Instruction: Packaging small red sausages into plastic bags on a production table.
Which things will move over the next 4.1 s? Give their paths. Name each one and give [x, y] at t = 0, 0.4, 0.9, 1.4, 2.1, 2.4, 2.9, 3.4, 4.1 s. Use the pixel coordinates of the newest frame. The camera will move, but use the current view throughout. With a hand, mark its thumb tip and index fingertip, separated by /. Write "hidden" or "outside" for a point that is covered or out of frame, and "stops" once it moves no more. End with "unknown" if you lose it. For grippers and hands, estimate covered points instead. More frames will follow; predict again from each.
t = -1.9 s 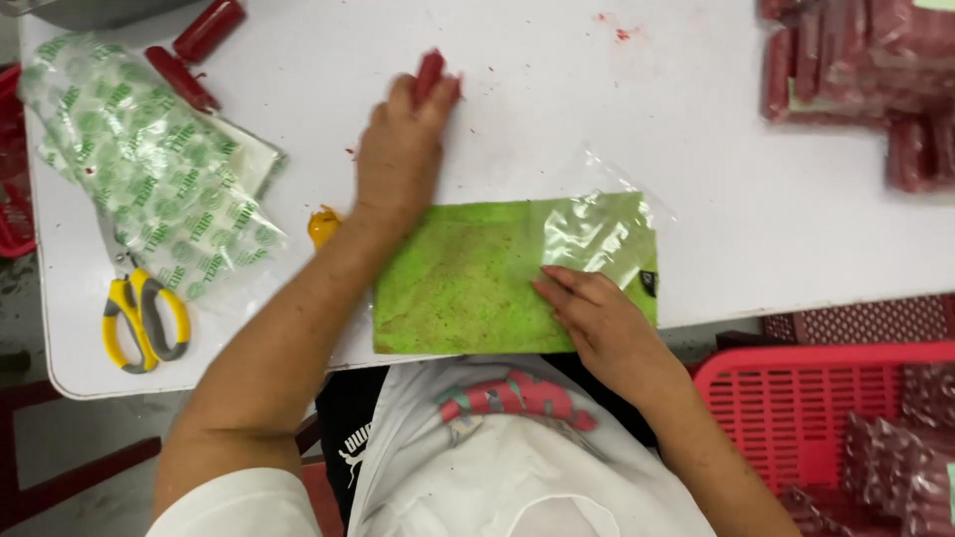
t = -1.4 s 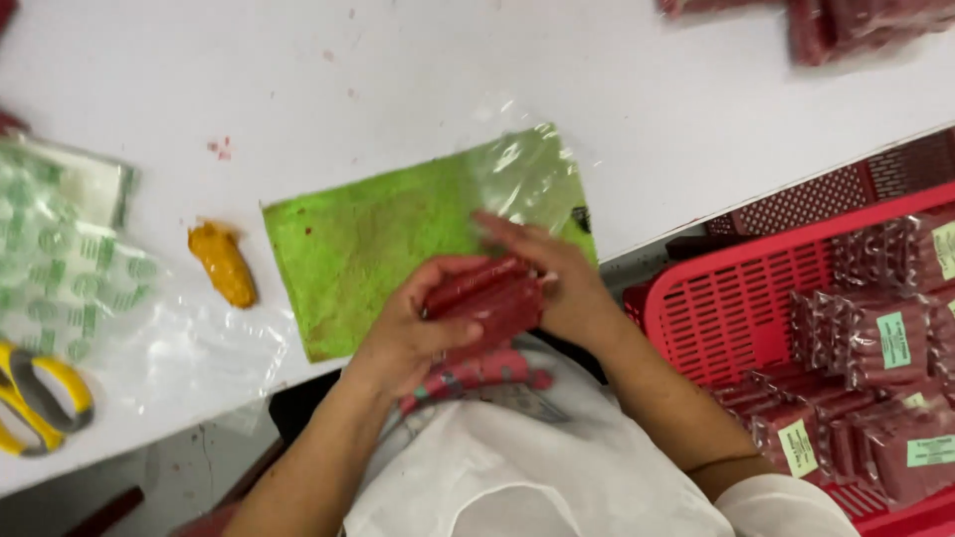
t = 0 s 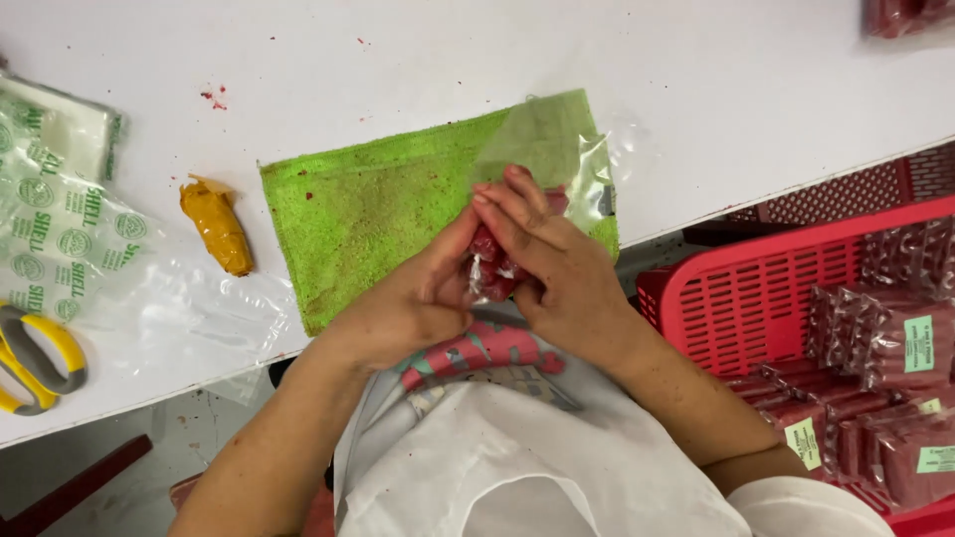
clear plastic bag: [549, 172] [499, 150] [482, 190] [462, 193] [445, 216] [432, 237] [456, 166] [434, 181] [432, 192]
bunch of red sausages: [504, 254] [513, 131] [497, 180] [477, 179] [462, 207] [449, 220] [476, 145] [457, 166] [460, 170]
single red sausage: outside outside outside outside outside outside outside outside [157, 189]
left hand: [481, 319]/[500, 194] [474, 263]/[483, 160] [484, 215]/[488, 184] [467, 231]/[455, 210] [451, 267]/[462, 215] [439, 275]/[439, 254] [469, 212]/[483, 189] [397, 254]/[445, 207] [166, 201]/[135, 171]
right hand: [534, 269]/[475, 202] [469, 266]/[408, 223] [534, 149]/[529, 123] [510, 173]/[509, 141] [496, 184]/[498, 148] [480, 200]/[468, 175] [501, 159]/[489, 109] [499, 165]/[470, 124] [496, 163]/[475, 98]

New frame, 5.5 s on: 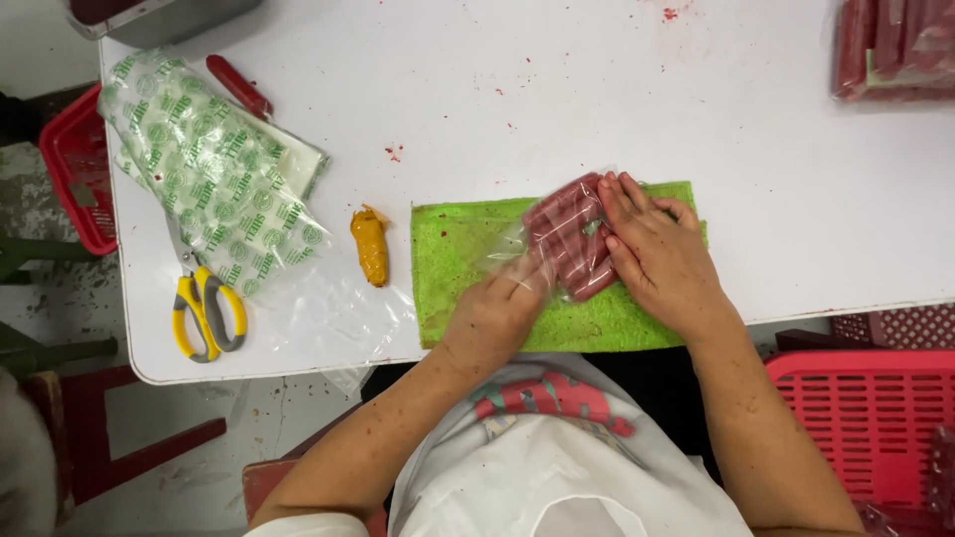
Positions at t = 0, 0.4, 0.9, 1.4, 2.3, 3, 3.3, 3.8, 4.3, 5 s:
clear plastic bag: [555, 242] [562, 245] [574, 231] [595, 224] [600, 223] [582, 234] [578, 232] [577, 225] [568, 241] [518, 289]
bunch of red sausages: [575, 236] [595, 235] [608, 221] [615, 216] [614, 214] [600, 221] [600, 221] [597, 212] [592, 217] [536, 270]
single red sausage: hidden [555, 270] [595, 230] [632, 214] [642, 212] [617, 221] [617, 220] [611, 214] [599, 223] [539, 282]
left hand: [536, 281]/[545, 267] [521, 301]/[499, 301] [558, 271]/[538, 259] [552, 291]/[603, 228] [580, 297]/[627, 229] [523, 301]/[554, 253] [522, 302]/[557, 260] [523, 301]/[567, 242] [497, 281]/[492, 243] [420, 332]/[431, 317]
right hand: [608, 241]/[597, 186] [647, 173]/[604, 126] [639, 188]/[599, 139] [668, 186]/[639, 151] [666, 206]/[604, 188] [607, 273]/[625, 179] [611, 272]/[621, 182] [606, 262]/[622, 184] [605, 266]/[605, 201] [586, 260]/[594, 195]

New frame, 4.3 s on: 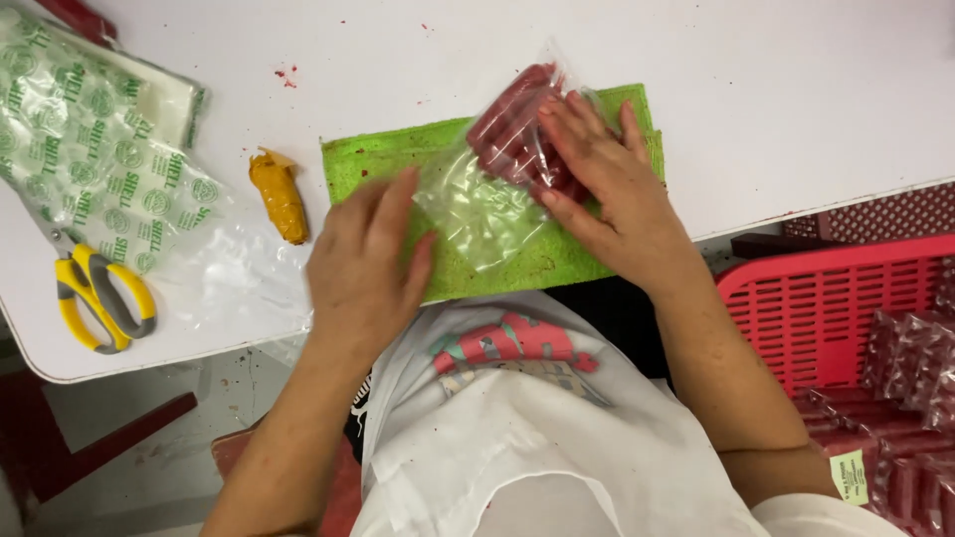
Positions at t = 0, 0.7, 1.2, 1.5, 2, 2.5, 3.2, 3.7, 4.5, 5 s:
clear plastic bag: [504, 167] [454, 230] [412, 253] [432, 242] [436, 226] [431, 229] stops
bunch of red sausages: [530, 134] [473, 206] [421, 222] [435, 216] [440, 203] [432, 210] [435, 204] [428, 211] [435, 202] [436, 205]
single red sausage: [530, 139] [473, 211] [450, 213] [434, 215] [439, 203] [433, 211] [436, 201] [429, 208] [435, 200] [437, 207]
left hand: [429, 224]/[415, 179] [350, 291]/[360, 273] [310, 311]/[313, 296] [412, 322]/[372, 263] [383, 304]/[374, 259] [392, 297]/[370, 257] [361, 304]/[362, 292] [368, 307]/[350, 290] [352, 329]/[353, 325] [370, 273]/[343, 253]
right hand: [549, 194]/[543, 113] [527, 188]/[532, 108] [440, 271]/[406, 215] [426, 376]/[395, 281] [427, 302]/[381, 283] [432, 313]/[396, 294] [414, 270]/[388, 251] [406, 277]/[389, 257] [406, 274]/[390, 255] [445, 282]/[420, 268]

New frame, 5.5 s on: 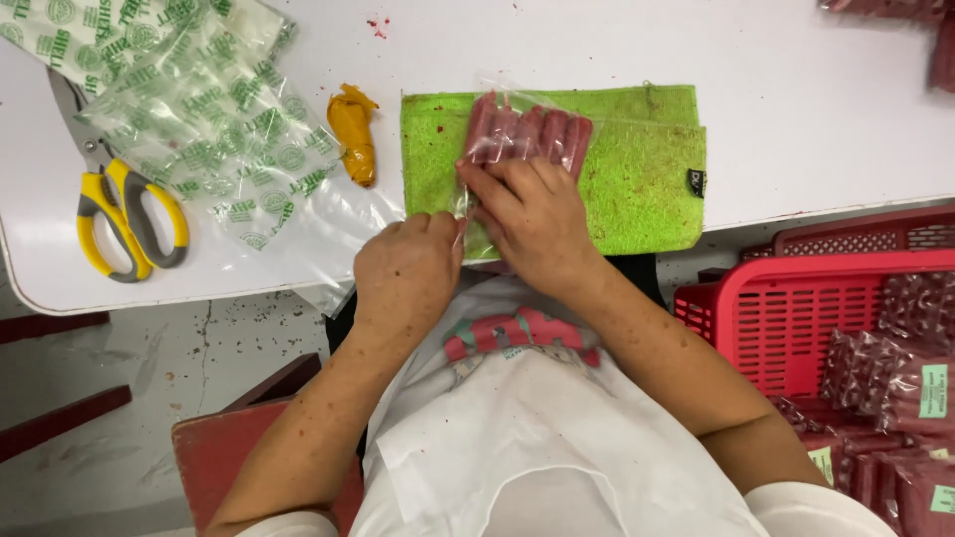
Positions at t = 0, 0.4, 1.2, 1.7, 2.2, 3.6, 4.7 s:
clear plastic bag: [519, 161] [518, 159] [513, 157] [542, 147] [554, 171] [574, 156] [580, 140]
bunch of red sausages: [527, 142] [522, 131] [516, 124] [557, 117] [588, 146] [622, 157] [628, 145]
single red sausage: [528, 136] [525, 122] [517, 124] [555, 118] [587, 148] [614, 160] [628, 145]
left hand: [460, 237]/[441, 239] [462, 240]/[451, 247] [497, 155]/[497, 144] [512, 168]/[515, 128] [496, 203]/[461, 167] [519, 101]/[453, 16] [477, 199]/[480, 170]
right hand: [475, 203]/[464, 170] [475, 185]/[466, 158] [550, 243]/[536, 236] [537, 247]/[523, 242] [589, 135]/[577, 106] [585, 238]/[614, 109] outside

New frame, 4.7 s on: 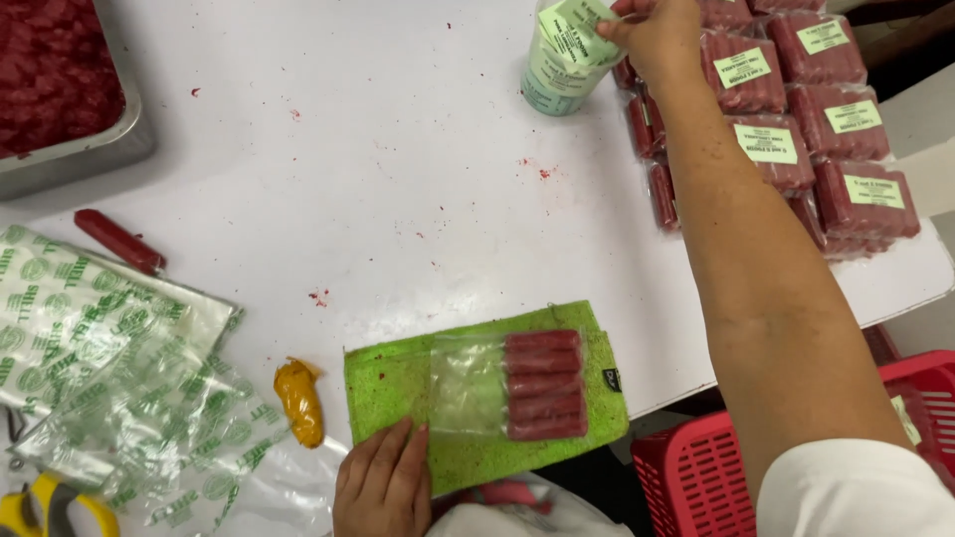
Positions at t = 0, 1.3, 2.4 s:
clear plastic bag: [504, 385] [532, 387] [525, 394]
light green paper label: [585, 27] [507, 384] [552, 379]
left hand: [423, 455]/[422, 429] [500, 393]/[489, 388] [425, 419]/[383, 441]
right hand: [596, 27]/[614, 18] [550, 458]/[546, 327] [478, 358]/[472, 343]

